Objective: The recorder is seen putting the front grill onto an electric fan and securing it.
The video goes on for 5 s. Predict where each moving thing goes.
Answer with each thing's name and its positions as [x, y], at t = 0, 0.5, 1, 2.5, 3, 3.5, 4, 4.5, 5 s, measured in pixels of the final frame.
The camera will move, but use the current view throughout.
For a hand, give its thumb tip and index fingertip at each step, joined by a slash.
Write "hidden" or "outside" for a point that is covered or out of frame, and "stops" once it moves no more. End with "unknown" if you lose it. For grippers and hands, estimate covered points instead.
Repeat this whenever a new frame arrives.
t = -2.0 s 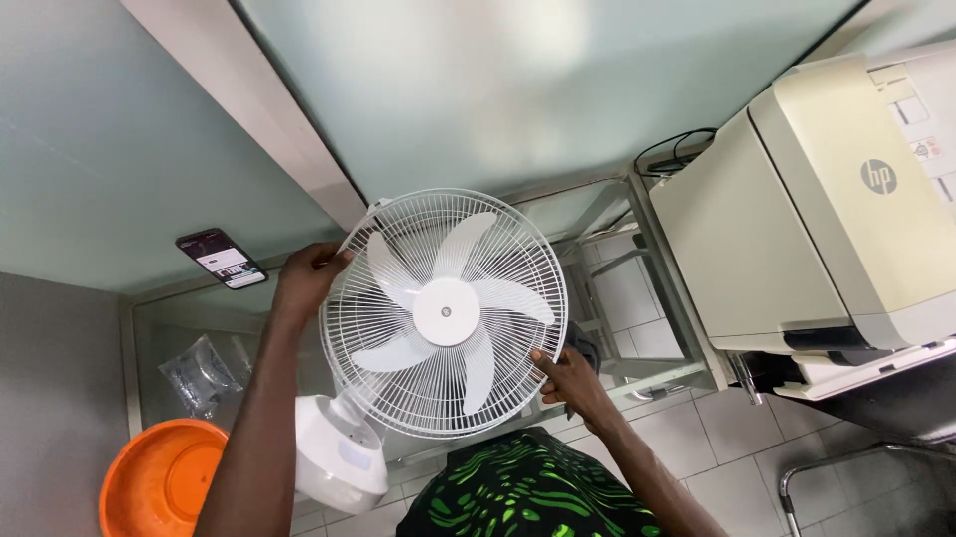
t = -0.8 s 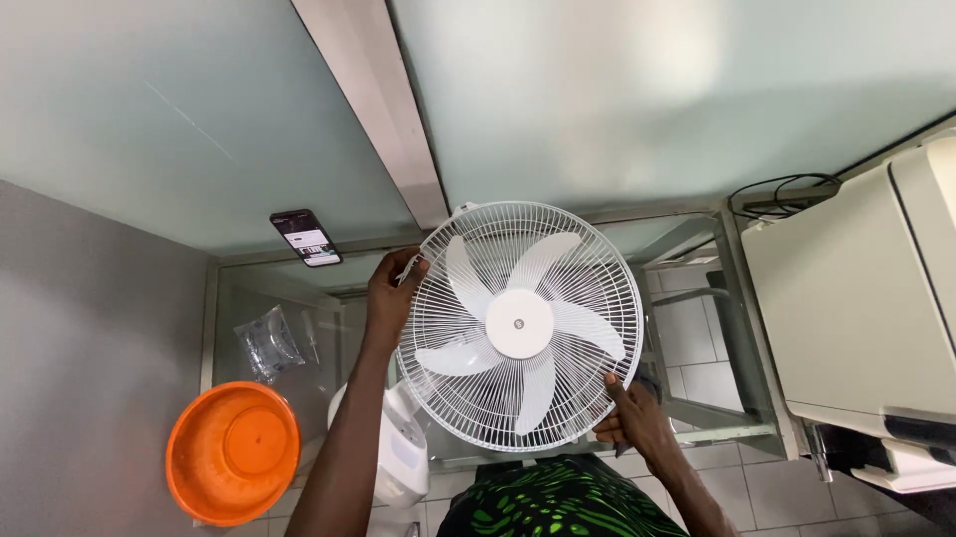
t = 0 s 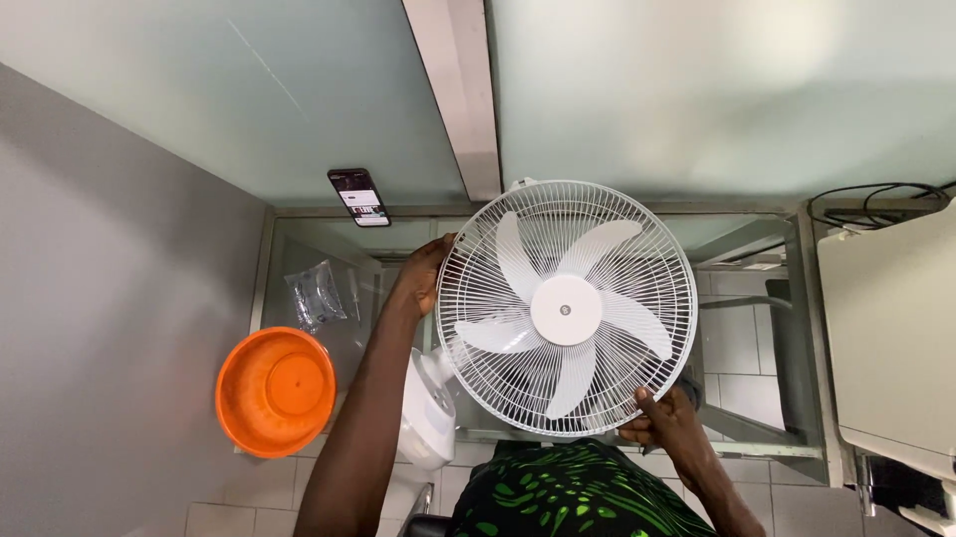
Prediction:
white plastic grill retaining ring: [566, 309] [564, 310] [561, 307] [556, 304] [529, 309] stops
left hand: [448, 237]/[460, 237] [435, 263]/[446, 250] [437, 254]/[447, 253] [433, 254]/[441, 258] [435, 259]/[439, 262] [431, 265]/[433, 259] [451, 270]/[443, 251] [461, 269]/[449, 247] [467, 272]/[447, 246]
right hand: [636, 392]/[643, 399] [668, 379]/[640, 395] [661, 379]/[641, 399] [667, 356]/[674, 367] [672, 337]/[687, 331] [662, 337]/[686, 332] [657, 339]/[685, 325] [660, 343]/[688, 328] [661, 352]/[687, 337]

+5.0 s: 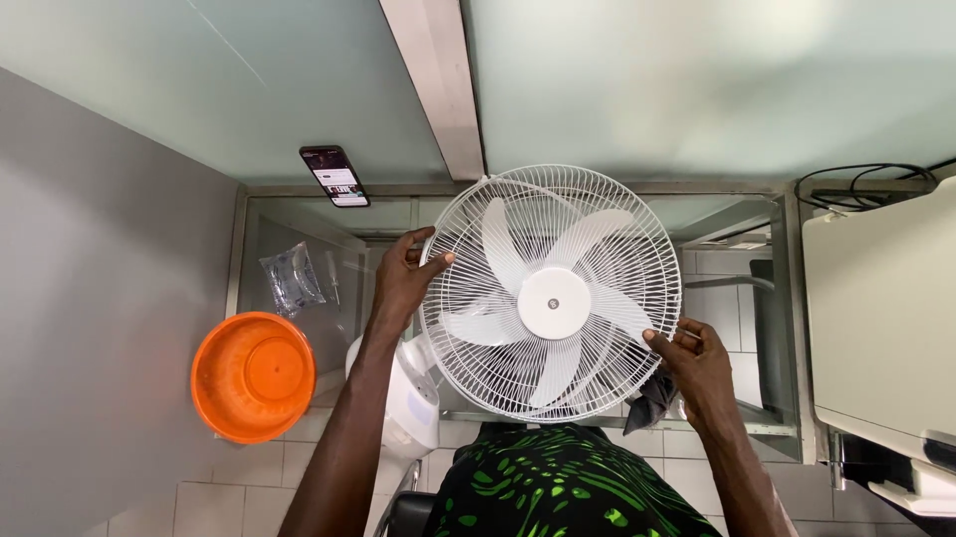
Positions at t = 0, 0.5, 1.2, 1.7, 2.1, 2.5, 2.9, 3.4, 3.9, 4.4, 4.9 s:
white wire front fan grill: [553, 303] [548, 305] [539, 297] [540, 290] [536, 287] stops
white electric fan: [521, 322] [516, 325] [510, 317] [510, 312] [506, 309] stops
left hand: [453, 257]/[432, 228] [444, 253]/[429, 233] [439, 250]/[428, 231] [437, 248]/[427, 233] [430, 248]/[423, 230] [433, 249]/[426, 231] [440, 248]/[429, 231] [454, 256]/[433, 230] [453, 255]/[434, 229] [449, 254]/[433, 229] [446, 252]/[430, 229]
right hand: [651, 339]/[677, 322] [646, 339]/[673, 326] [644, 329]/[671, 315] [650, 311]/[673, 306] [647, 318]/[674, 307] [645, 318]/[674, 308] [647, 318]/[675, 308] [650, 316]/[672, 307] [654, 317]/[675, 312] [659, 313]/[676, 304] [687, 302]/[660, 313]

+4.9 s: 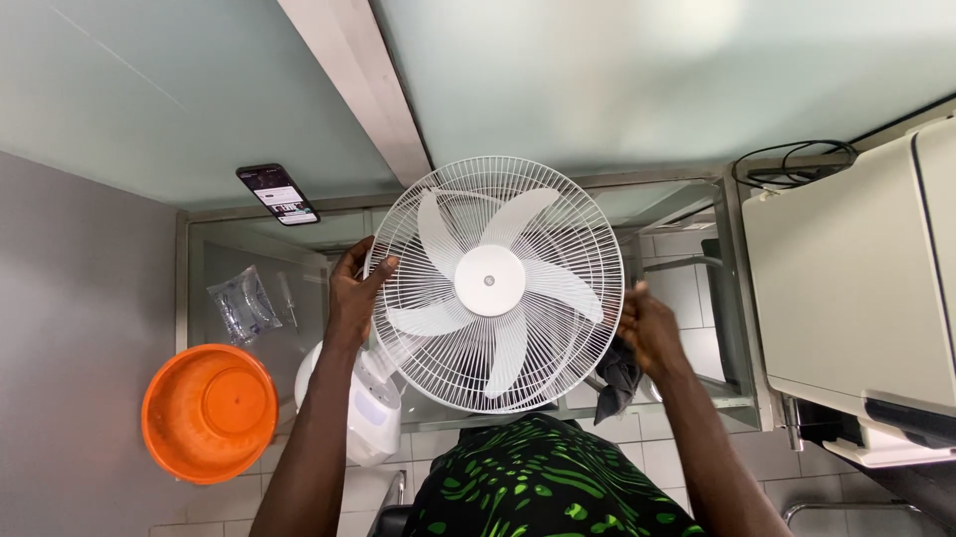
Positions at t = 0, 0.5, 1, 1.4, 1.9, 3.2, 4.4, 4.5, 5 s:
white plastic grill retaining ring: [475, 300] [483, 303] [491, 299] [503, 296] [507, 294] [497, 287] stops
left hand: [395, 262]/[378, 241] [395, 265]/[377, 243] [392, 264]/[376, 243] [392, 263]/[376, 242] [392, 264]/[373, 241] [400, 270]/[376, 243] [373, 245]/[375, 246] stops
right hand: [641, 281]/[617, 295] [574, 338]/[575, 329] [596, 310]/[586, 303] [627, 316]/[619, 314] [629, 318]/[625, 311] [626, 302]/[622, 285] [630, 286]/[628, 282] stops

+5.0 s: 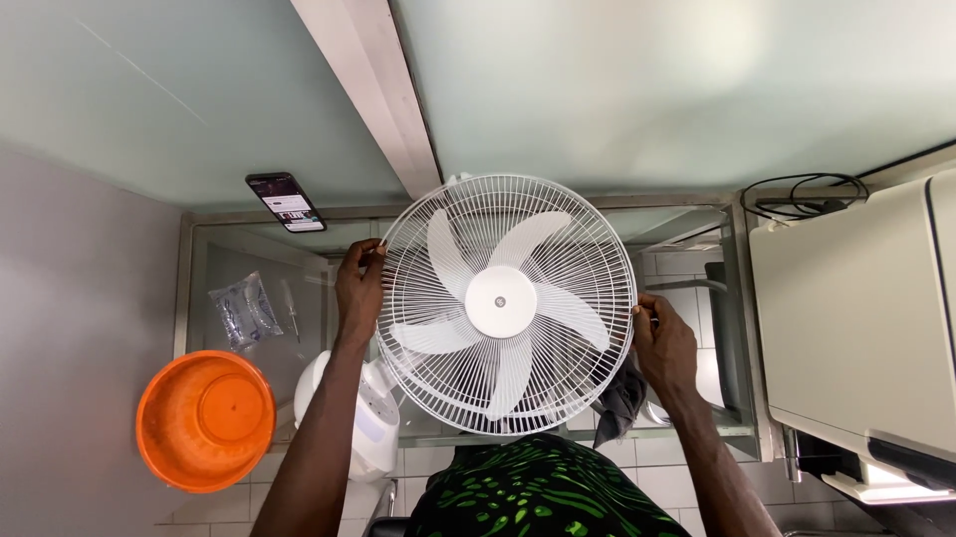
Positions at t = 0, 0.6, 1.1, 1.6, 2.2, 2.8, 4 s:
right hand: [639, 308]/[637, 302] [639, 302]/[636, 293] [644, 294]/[642, 281] [639, 280]/[636, 271] [637, 271]/[633, 267] [635, 277]/[627, 270] [637, 285]/[637, 275]

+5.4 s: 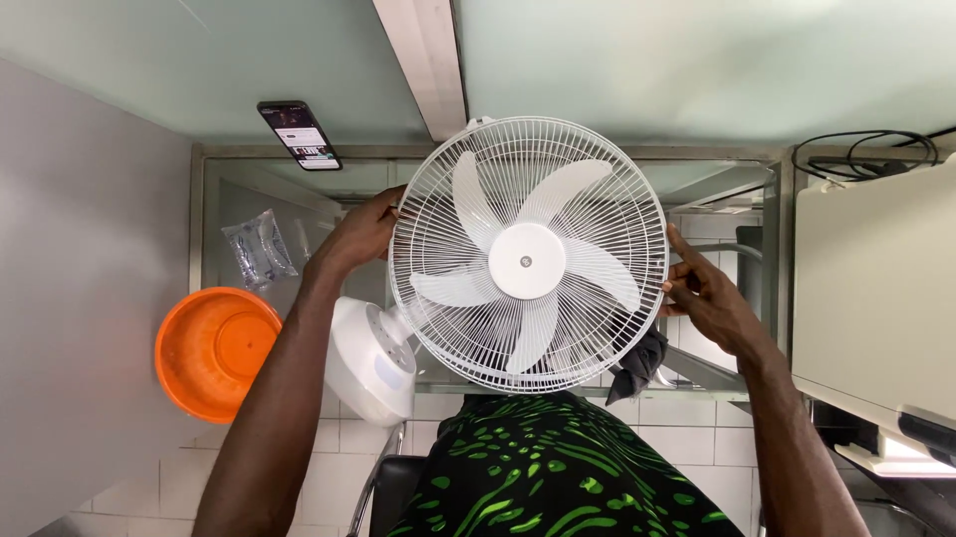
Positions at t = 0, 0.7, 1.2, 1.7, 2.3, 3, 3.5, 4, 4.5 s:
white wire front fan grill: [526, 261] [527, 275] [529, 258] [529, 256] [528, 255] [527, 247] [549, 258] [554, 250] [559, 265]
white plastic grill retaining ring: [527, 252] [527, 251] [530, 254] [512, 261] [507, 271] [510, 266] [532, 279] [525, 247] [547, 247]
white electric fan: [496, 282] [496, 292] [498, 280] [496, 280] [496, 280] [496, 272] [516, 281] [521, 273] [524, 286]
left hand: [407, 204]/[413, 187] [400, 219]/[405, 195] [398, 216]/[406, 201] [396, 220]/[412, 209] [393, 213]/[395, 198] [440, 214]/[405, 193] [454, 228]/[414, 205] [440, 237]/[394, 221] [427, 239]/[400, 241]
right hand: [664, 287]/[671, 228] [657, 310]/[654, 266] [671, 285]/[668, 286] [674, 275]/[667, 280] [673, 274]/[664, 280] [671, 134]/[674, 119] [411, 187]/[405, 189] [444, 161]/[464, 159] [504, 123]/[515, 127]

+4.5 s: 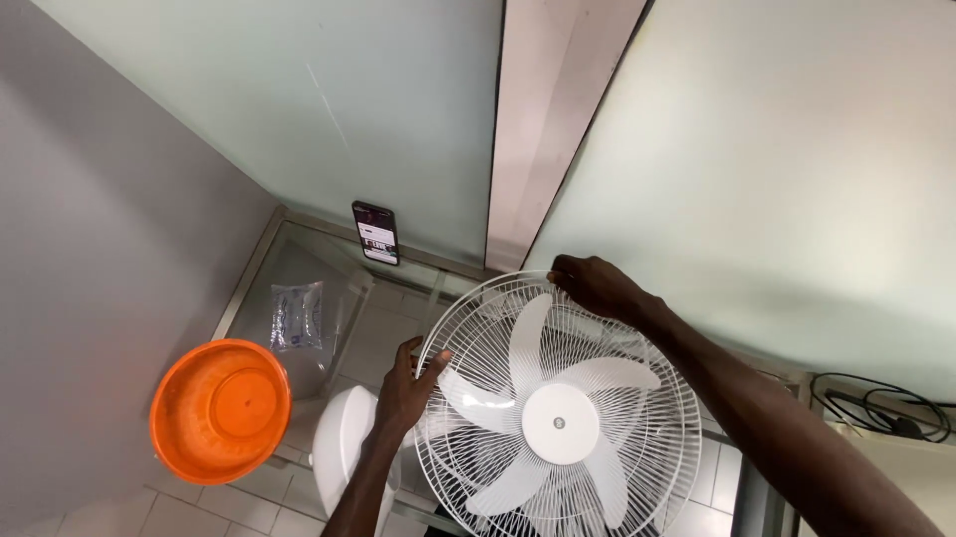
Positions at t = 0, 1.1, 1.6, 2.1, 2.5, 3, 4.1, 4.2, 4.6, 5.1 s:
white wire front fan grill: [559, 424] [537, 410] [522, 414] [524, 403] [524, 403] [526, 400] [525, 399] [522, 397] [528, 404] [526, 396]
white plastic grill retaining ring: [553, 401] [547, 407] [534, 412] [534, 416] [531, 416] [533, 415] [529, 411] [528, 410] [533, 412] [532, 405]
white electric fan: [520, 431] [502, 421] [487, 425] [486, 419] [488, 418] [488, 415] [488, 415] [485, 412] [492, 418] [490, 409]
left hand: [446, 352]/[419, 339] [417, 356]/[426, 347] [399, 357]/[414, 342] [403, 357]/[406, 358] [399, 355]/[401, 347] [401, 344]/[400, 363] [402, 342]/[411, 353] [401, 342]/[411, 350] [406, 342]/[409, 345] [406, 336]/[412, 346]
right hand: [550, 277]/[559, 281] [676, 367]/[666, 386] [669, 421]/[657, 418] [632, 465]/[674, 415] [649, 457]/[673, 418] [665, 451]/[655, 438] [664, 454]/[667, 423] [664, 451]/[663, 422] [665, 452]/[662, 427] [668, 446]/[657, 430]

